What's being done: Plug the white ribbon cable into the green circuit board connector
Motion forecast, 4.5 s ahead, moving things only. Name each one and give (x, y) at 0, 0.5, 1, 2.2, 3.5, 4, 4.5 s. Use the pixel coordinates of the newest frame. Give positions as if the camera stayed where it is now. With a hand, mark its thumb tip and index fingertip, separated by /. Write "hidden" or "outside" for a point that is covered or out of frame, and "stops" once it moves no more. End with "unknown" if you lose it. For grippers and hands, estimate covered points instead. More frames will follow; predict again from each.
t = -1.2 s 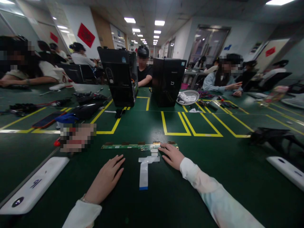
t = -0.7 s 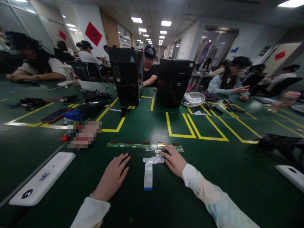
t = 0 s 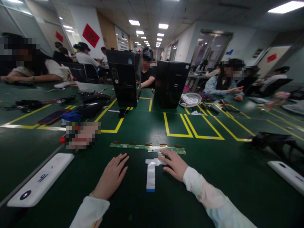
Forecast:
long green circuit board: (148, 148) (191, 159) (239, 171) (235, 143) (232, 145) stops
white ribbon cable: (152, 170) (197, 186) (227, 178) (223, 150) (128, 192) stops
left hand: (126, 168)/(129, 156) (126, 169)/(129, 157) (125, 168)/(128, 156) (126, 168)/(128, 157) (121, 165)/(121, 155) stops
right hand: (164, 169)/(158, 158) (211, 191)/(204, 177) (241, 192)/(240, 183) (232, 154)/(234, 155) (145, 186)/(137, 175) (145, 187)/(137, 176) (174, 154)/(172, 143)

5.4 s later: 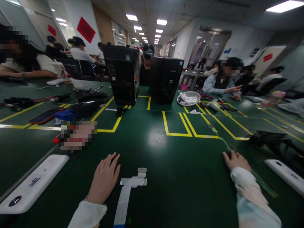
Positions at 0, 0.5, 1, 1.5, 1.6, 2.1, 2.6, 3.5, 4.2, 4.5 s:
long green circuit board: (230, 148) (219, 155) (203, 150) (177, 148) (170, 146) (144, 146) stops
white ribbon cable: (127, 193) (127, 193) (127, 193) (127, 193) (127, 193) (127, 193) (127, 193) (127, 193) (141, 177) (147, 168)
right hand: (224, 151)/(231, 152) (229, 171)/(235, 164) (223, 165)/(227, 160) (196, 157)/(196, 148) (189, 155)/(189, 146) (162, 156)/(164, 143) (166, 153)/(164, 144) (165, 158)/(161, 150) stops

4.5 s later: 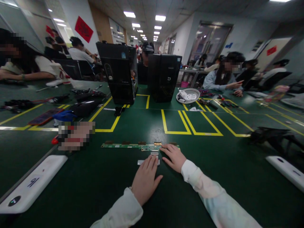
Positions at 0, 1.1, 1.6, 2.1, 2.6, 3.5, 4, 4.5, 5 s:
long green circuit board: (140, 147) (140, 146) (141, 146) (141, 146) (141, 148) (138, 148) (154, 151) (214, 163) (234, 164)
white ribbon cable: (146, 167) (146, 166) (146, 165) (146, 165) (151, 162) (146, 170) (164, 175) (213, 184) (220, 169)
left hand: (161, 175)/(158, 159) (162, 173)/(158, 157) (161, 173)/(159, 157) (162, 170)/(159, 156) (156, 165)/(156, 154) (121, 169)/(122, 157) stops
right hand: (163, 158)/(159, 149) (163, 158)/(159, 149) (163, 158)/(159, 150) (163, 158)/(159, 149) (163, 158)/(159, 149) (158, 166)/(152, 156) (176, 171)/(170, 161) (231, 195)/(224, 180) (232, 182)/(238, 174)

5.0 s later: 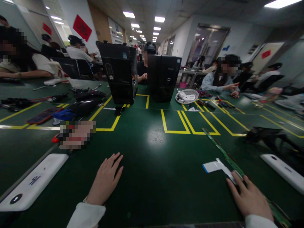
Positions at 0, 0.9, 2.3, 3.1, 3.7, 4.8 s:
long green circuit board: (231, 161) (237, 148) (236, 148) (237, 149) (237, 150) (211, 145)
white ribbon cable: (218, 167) (223, 152) (129, 182) stops
left hand: (122, 168)/(122, 156) (122, 168)/(123, 156) (113, 167)/(115, 156) stops
right hand: (230, 179)/(235, 172) (230, 155)/(234, 157) (145, 181)/(138, 164) (229, 150)/(241, 152) (233, 155)/(242, 158) (233, 164)/(238, 160)

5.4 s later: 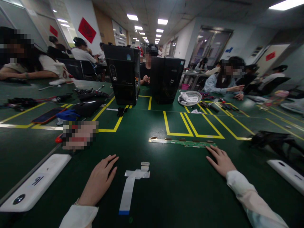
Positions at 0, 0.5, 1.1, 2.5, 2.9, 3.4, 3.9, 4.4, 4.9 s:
long green circuit board: (182, 143) (159, 142) (150, 144) (142, 149) stops
white ribbon cable: (131, 184) (131, 184) (131, 184) (143, 171) (146, 168) stops
left hand: (116, 169)/(117, 157) (116, 168)/(118, 157) (116, 169)/(118, 157) (156, 179)/(158, 165) (157, 172)/(159, 161) (157, 172)/(160, 161) (159, 172)/(160, 161) (158, 169)/(160, 160) (158, 168)/(160, 159)
right hand: (208, 156)/(206, 147) (182, 151)/(181, 140) (169, 159)/(166, 147) (164, 164)/(160, 153) stops

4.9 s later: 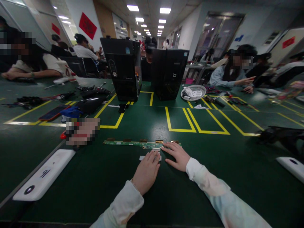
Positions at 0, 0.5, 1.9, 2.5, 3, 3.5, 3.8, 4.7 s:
long green circuit board: (143, 144) (142, 145) (172, 153) (222, 155) (254, 155) (254, 150) (252, 149) (249, 147)
white ribbon cable: (148, 163) (146, 166) (179, 181) (214, 163) (235, 153) (234, 149) (235, 154) (151, 155)
left hand: (158, 164)/(161, 155) (137, 165)/(139, 154) (125, 169)/(126, 157) (125, 169)/(126, 157) (125, 169)/(126, 156) (125, 169)/(126, 156) (125, 169)/(126, 157) (123, 167)/(125, 156)
right hand: (166, 159)/(161, 148) (167, 158)/(161, 148) (194, 181)/(187, 167) unknown

